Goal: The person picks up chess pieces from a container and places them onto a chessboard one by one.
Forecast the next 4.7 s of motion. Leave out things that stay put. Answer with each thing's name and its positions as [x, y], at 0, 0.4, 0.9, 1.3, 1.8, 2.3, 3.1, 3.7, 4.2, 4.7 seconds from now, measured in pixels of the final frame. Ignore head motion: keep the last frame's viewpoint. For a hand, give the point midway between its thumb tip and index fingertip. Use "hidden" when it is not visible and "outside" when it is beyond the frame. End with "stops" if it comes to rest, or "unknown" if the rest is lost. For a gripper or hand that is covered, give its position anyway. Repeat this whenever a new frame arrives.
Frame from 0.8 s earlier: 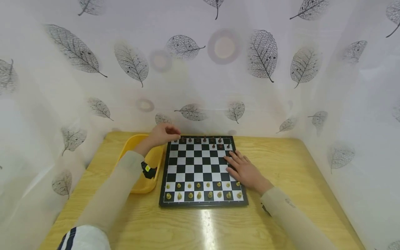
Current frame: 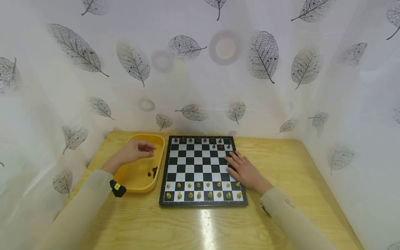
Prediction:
dark brown chess pawn: [149, 174] [149, 174] [149, 174] [149, 175] [149, 175] [149, 171] [163, 141] [184, 139] [202, 142] [204, 145]
left hand: [154, 153] [149, 165] [147, 174] [148, 177] [149, 177] [148, 172] [163, 140] [185, 139] [201, 143] [205, 146]

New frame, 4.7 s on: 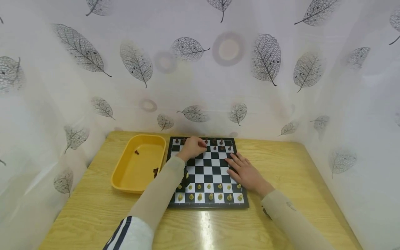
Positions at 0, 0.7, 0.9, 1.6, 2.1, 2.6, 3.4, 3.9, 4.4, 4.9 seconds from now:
left hand: [206, 148] [208, 148] [209, 147] [208, 147] [203, 144] [182, 136] [158, 154] [155, 164] [156, 168] [156, 169]

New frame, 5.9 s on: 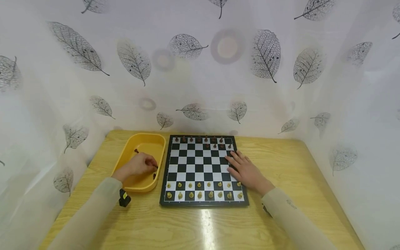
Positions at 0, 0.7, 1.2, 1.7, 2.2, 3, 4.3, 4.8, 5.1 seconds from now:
dark brown chess pawn: [156, 167] [153, 155] [154, 153] [154, 149] [166, 143] [186, 140] [201, 141] stops
left hand: [156, 169] [153, 157] [154, 154] [154, 146] [167, 144] [187, 141] [202, 141] stops

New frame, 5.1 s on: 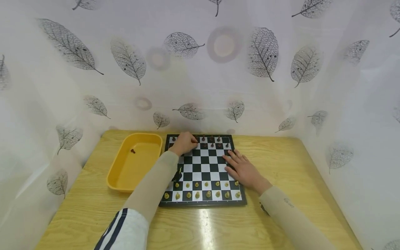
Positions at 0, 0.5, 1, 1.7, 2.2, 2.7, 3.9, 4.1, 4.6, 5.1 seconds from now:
dark brown chess pawn: [152, 170] [152, 170] [152, 170] [152, 170] [152, 170] [152, 170] [152, 169] [153, 168] [152, 163] [149, 158]
left hand: [197, 144] [197, 144] [193, 138] [165, 137] [154, 148] [154, 163] [154, 168] [154, 168] [153, 165] [148, 159]

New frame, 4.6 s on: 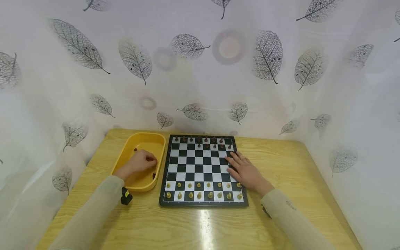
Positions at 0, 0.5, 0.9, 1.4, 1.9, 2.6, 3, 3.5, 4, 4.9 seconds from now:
dark brown chess pawn: [155, 162] [152, 157] [147, 148] [152, 142] [169, 139] [186, 141] [190, 144] stops
left hand: [156, 164] [152, 157] [147, 150] [152, 142] [169, 139] [186, 141] [191, 144] stops

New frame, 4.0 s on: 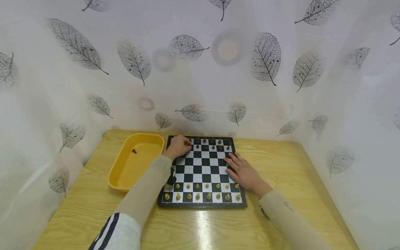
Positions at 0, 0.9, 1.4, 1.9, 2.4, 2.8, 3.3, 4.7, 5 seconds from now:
left hand: [191, 146] [189, 144] [171, 140] [154, 154] [152, 173] [152, 178] [153, 178] [149, 168] [147, 162]

